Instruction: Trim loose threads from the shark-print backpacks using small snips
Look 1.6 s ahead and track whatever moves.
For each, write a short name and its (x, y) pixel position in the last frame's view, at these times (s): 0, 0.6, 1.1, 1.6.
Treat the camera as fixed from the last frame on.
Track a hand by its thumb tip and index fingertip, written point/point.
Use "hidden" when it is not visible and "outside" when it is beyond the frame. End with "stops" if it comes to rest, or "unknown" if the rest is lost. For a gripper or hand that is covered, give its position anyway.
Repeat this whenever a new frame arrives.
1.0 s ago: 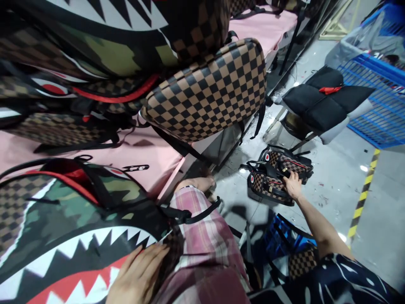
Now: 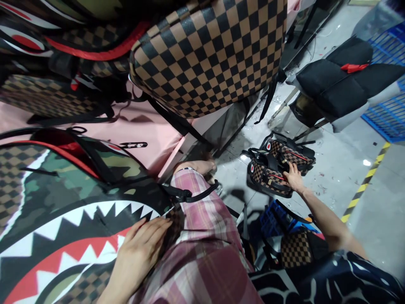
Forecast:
shark-print checkered and camo backpack: (269, 177) (268, 175) (266, 176) (261, 192)
left hand: (164, 236)/(172, 224) (163, 235)/(173, 224) (161, 235)/(172, 224) (217, 233)/(225, 230)
right hand: (282, 180)/(284, 177) (282, 175)/(283, 174) (281, 177)/(281, 173) (274, 186)/(279, 183)

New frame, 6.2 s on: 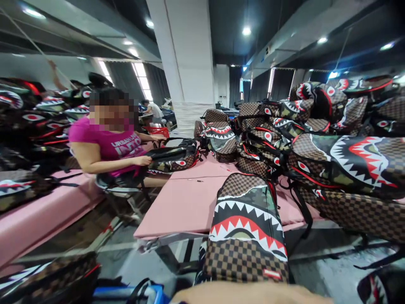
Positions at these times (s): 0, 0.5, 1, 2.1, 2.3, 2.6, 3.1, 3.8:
shark-print checkered and camo backpack: hidden (275, 161) (220, 100) (230, 126) stops
shark-print checkered and camo backpack: (246, 230) (246, 230) (246, 230) (235, 245) (236, 247) (237, 251) (240, 251) (226, 254)
left hand: (322, 277)/(329, 288) (223, 171)/(267, 172) (211, 134)/(212, 134) (221, 232)/(214, 224) unknown

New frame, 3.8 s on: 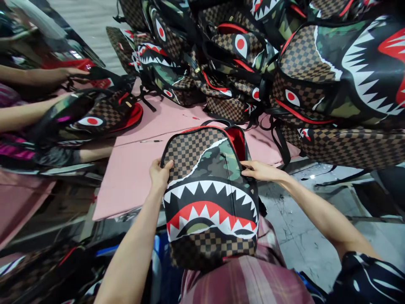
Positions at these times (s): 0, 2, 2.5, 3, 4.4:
shark-print checkered and camo backpack: (211, 198) (214, 154) (215, 170) (216, 189) (229, 204)
right hand: (242, 174)/(236, 171) (231, 132)/(235, 140) unknown

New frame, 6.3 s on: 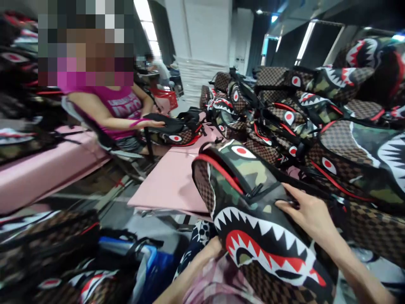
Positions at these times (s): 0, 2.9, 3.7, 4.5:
shark-print checkered and camo backpack: (263, 228) (257, 223) (256, 219) (265, 236)
left hand: (230, 247)/(228, 253) (221, 199)/(222, 201) (227, 186)/(225, 191) (260, 244)/(250, 244)
right hand: (280, 199)/(281, 184) (294, 206)/(295, 213) (243, 256)/(235, 259) (273, 205)/(264, 204)

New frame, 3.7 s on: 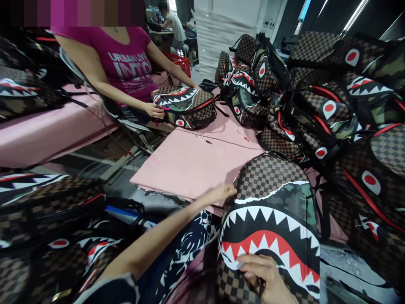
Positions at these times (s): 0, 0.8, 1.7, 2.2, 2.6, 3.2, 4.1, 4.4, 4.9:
shark-print checkered and camo backpack: (269, 232) (286, 272) outside (270, 297) (273, 302) (302, 253) (293, 258) (303, 266) (298, 245)
small black thread snips: hidden (303, 247) outside outside outside outside outside outside outside
left hand: (238, 183)/(235, 188) (276, 277)/(263, 273) (289, 295)/(302, 278) (276, 263)/(326, 242) (283, 268)/(306, 254) outside outside outside unknown
right hand: (248, 271)/(238, 272) (303, 234)/(289, 227) outside outside outside outside outside outside outside

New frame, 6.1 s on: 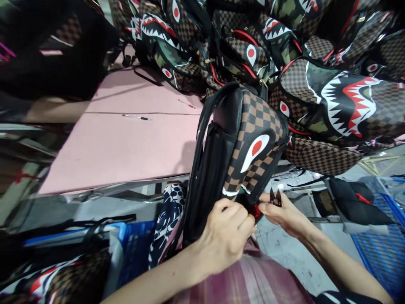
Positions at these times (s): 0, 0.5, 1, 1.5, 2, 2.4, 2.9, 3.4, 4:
shark-print checkered and camo backpack: (237, 165) (179, 189) (211, 183) (209, 186) (214, 188) (218, 182) (222, 168) (221, 168) (229, 170)
right hand: (258, 207)/(263, 213) (223, 166)/(220, 175) (231, 187)/(229, 167) (208, 180)/(205, 172) (212, 194)/(212, 194) (233, 207)/(218, 208) (227, 232)/(214, 223) (233, 224)/(218, 215) (240, 184)/(231, 183)

